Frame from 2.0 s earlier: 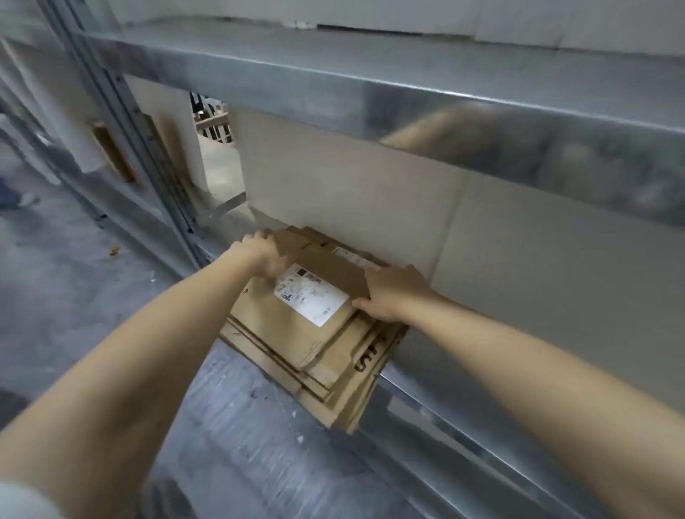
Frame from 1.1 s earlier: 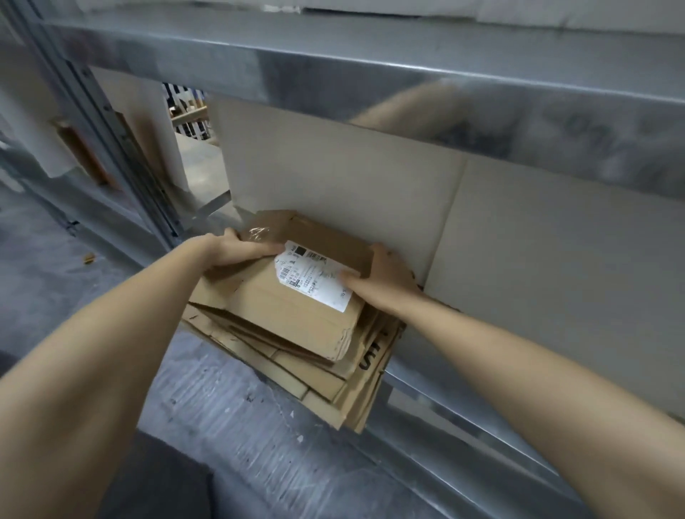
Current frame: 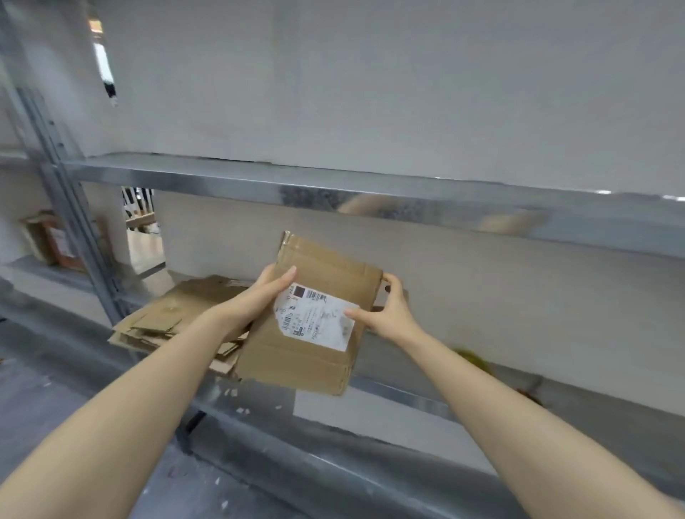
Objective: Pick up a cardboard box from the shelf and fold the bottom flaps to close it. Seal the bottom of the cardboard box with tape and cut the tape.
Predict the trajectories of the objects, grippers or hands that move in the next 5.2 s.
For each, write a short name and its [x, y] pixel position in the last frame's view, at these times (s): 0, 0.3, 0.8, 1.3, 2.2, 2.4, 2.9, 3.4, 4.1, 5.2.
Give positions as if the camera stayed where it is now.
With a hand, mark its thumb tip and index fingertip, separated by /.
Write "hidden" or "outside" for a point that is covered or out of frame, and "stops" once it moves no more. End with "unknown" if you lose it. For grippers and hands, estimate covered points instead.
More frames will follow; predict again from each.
small cardboard box with white label: [310, 316] [369, 386] [441, 384] [386, 317] [382, 299] [381, 298] [380, 301] [382, 312] [387, 314] [380, 302]
yellowish roll of packing tape: [471, 361] [471, 361] [471, 361] [471, 361] [471, 361] [471, 361] [471, 361] [471, 361] [462, 376] [408, 279]
left hand: [303, 268]/[296, 269] [333, 295]/[350, 301] [395, 294]/[393, 285] [376, 309]/[358, 270] [368, 295]/[366, 281] [368, 288]/[366, 285] [374, 279]/[366, 266] [376, 286]/[377, 283] [391, 291]/[380, 292] [395, 258]/[404, 257]
right hand: [343, 310]/[380, 273] [412, 365]/[452, 326] [476, 365]/[514, 335] [412, 322]/[432, 301] [410, 312]/[420, 310] [409, 310]/[421, 306] [410, 296]/[421, 288] [409, 303]/[419, 290] [459, 390]/[462, 397] [399, 273]/[392, 271]

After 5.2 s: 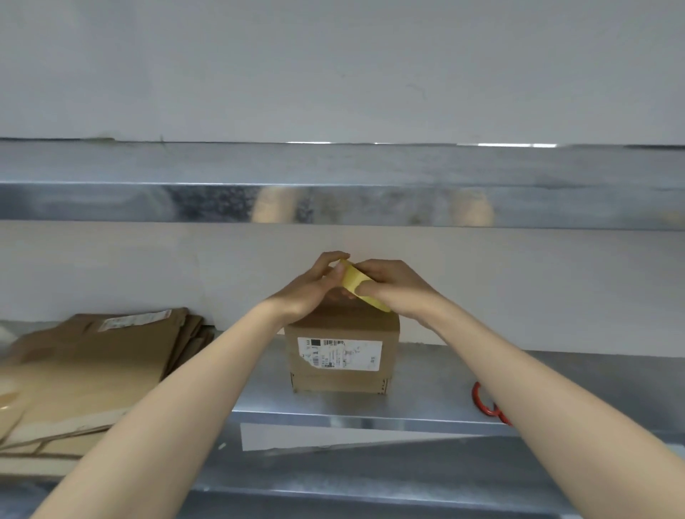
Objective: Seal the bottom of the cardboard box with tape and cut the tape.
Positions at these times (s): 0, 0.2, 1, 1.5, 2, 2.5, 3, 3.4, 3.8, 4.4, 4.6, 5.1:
yellowish roll of packing tape: [364, 286] [362, 293] [360, 290] [361, 282] [353, 279] [348, 274] [360, 279] [349, 279] [338, 279] [345, 276] [346, 276] [341, 276]
left hand: [343, 264]/[353, 257] [343, 271]/[354, 269] [353, 277]/[351, 283] [345, 273]/[341, 277] [330, 265]/[334, 271] [311, 260]/[311, 269] [310, 269]/[308, 275] [300, 277]/[300, 282] [288, 283]/[283, 299] [285, 280]/[281, 286] [287, 284]/[284, 290] [286, 290]/[283, 296]
right hand: [354, 285]/[343, 283] [361, 290]/[352, 288] [364, 291]/[355, 290] [343, 278]/[352, 281] [338, 295]/[335, 268] [339, 288]/[352, 274] [347, 260]/[359, 267] [325, 246]/[338, 265] [311, 250]/[319, 256] [307, 256]/[328, 266] [311, 258]/[327, 267] [299, 264]/[319, 269]

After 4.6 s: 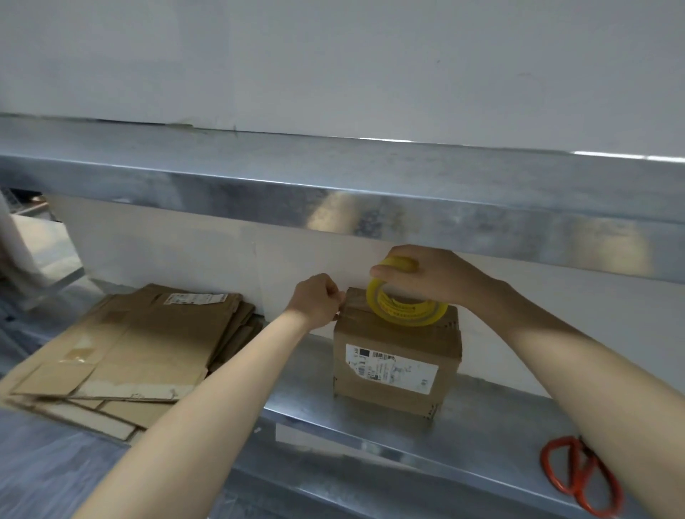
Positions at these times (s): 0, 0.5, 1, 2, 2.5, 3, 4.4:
yellowish roll of packing tape: [407, 292] [400, 292] [400, 290] [443, 295] [471, 299] [473, 297] [514, 337]
left hand: [340, 290]/[336, 296] [339, 295]/[334, 302] [341, 293]/[355, 293] [356, 298]/[377, 288] [368, 288]/[370, 294] [381, 292]/[375, 289] [435, 308]/[407, 307]
right hand: [370, 269]/[386, 280] [356, 274]/[378, 281] [359, 269]/[378, 277] [399, 274]/[416, 255] [417, 285]/[429, 276] [445, 266]/[459, 285] [481, 314]/[502, 322]

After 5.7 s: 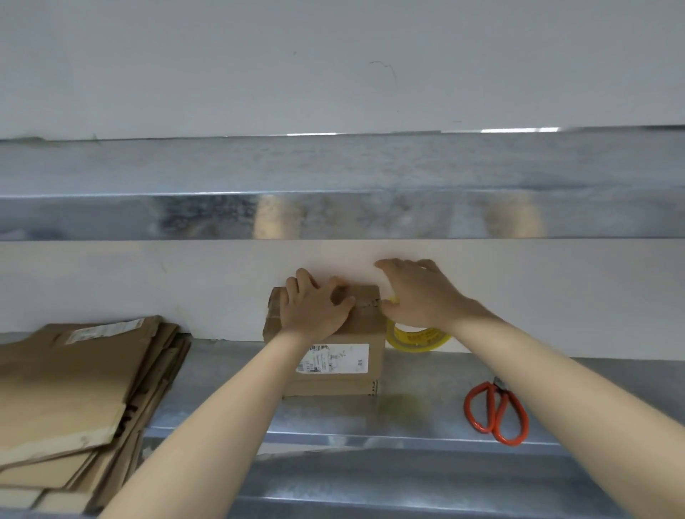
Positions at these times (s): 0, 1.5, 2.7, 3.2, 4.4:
small cardboard box with white label: [327, 341] [322, 345] [316, 352] [316, 352] [321, 368]
yellowish roll of packing tape: [418, 323] [412, 325] [418, 319] [406, 317] [408, 319]
red-handled scissors: [497, 405] [497, 405] [497, 405] [497, 405] [476, 384]
left hand: [350, 294]/[342, 284] [335, 289]/[312, 302] [387, 313]/[396, 300] [389, 310]/[404, 312] [391, 313]/[408, 320]
right hand: [378, 299]/[374, 260] [405, 322]/[412, 285] [413, 303]/[424, 294] [411, 288]/[432, 277] [453, 358]/[468, 404]

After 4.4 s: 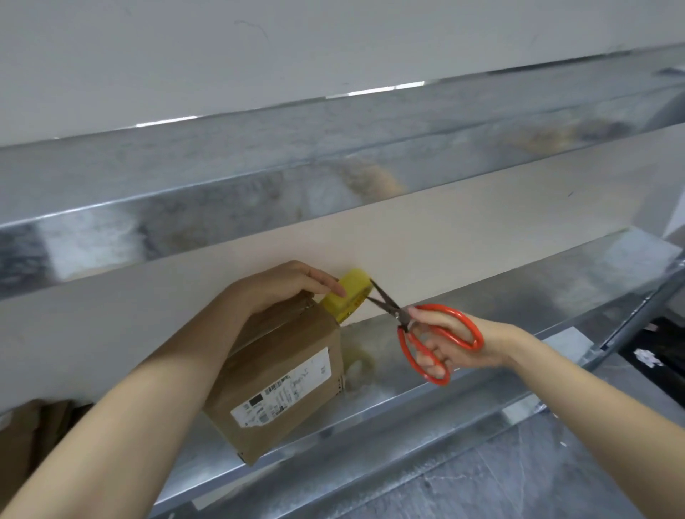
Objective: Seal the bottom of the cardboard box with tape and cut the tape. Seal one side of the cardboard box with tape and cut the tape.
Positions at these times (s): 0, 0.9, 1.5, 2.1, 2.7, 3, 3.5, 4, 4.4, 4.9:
yellowish roll of packing tape: [347, 295] [349, 288] [350, 289] [353, 291] [355, 293] [372, 298] [362, 312] [361, 314] stops
red-handled scissors: [426, 332] [369, 339] [389, 343] [417, 352] stops
left hand: [329, 295]/[346, 296] [328, 316]/[350, 295] [327, 297]/[350, 289] [333, 293]/[354, 286] [340, 290]/[362, 290] [329, 271]/[330, 275] [325, 293]/[329, 293] [328, 294]/[336, 287] stops
right hand: [399, 317]/[422, 352] [348, 317]/[384, 361] [351, 332]/[402, 364] [412, 359]/[429, 347] [360, 299]/[345, 271] [362, 295]/[357, 279] [324, 296]/[329, 310] [323, 294]/[331, 305] stops

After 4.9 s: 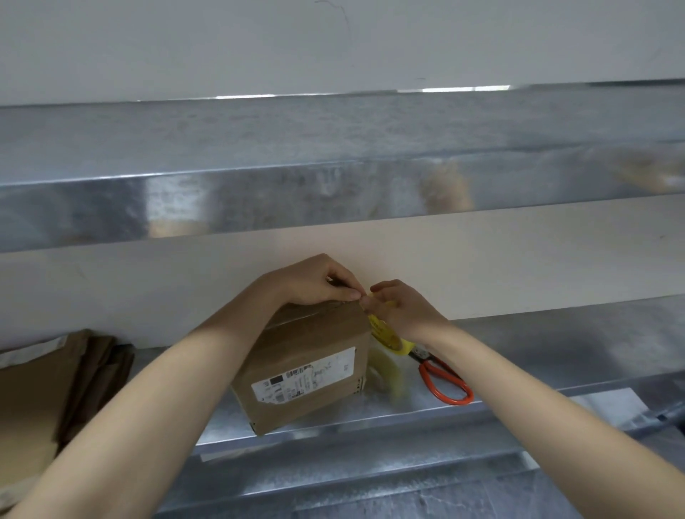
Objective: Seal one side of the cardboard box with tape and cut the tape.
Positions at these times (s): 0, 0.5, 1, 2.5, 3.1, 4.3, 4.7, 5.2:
yellowish roll of packing tape: [389, 326] [393, 325] [393, 323] [392, 276] [386, 268] [382, 274] [422, 318] [429, 324]
left hand: [360, 294]/[370, 294] [363, 292]/[366, 298] [362, 293]/[361, 302] [372, 245]/[375, 241] [363, 236]/[359, 236] [364, 230]/[363, 229] [358, 221]/[361, 223] [366, 231]/[362, 226]
right hand: [358, 294]/[362, 300] [364, 299]/[364, 304] [365, 299]/[365, 297] [377, 276]/[402, 235] [365, 279]/[385, 253] [385, 260]/[387, 231] [394, 290]/[411, 260] [402, 293]/[413, 264]

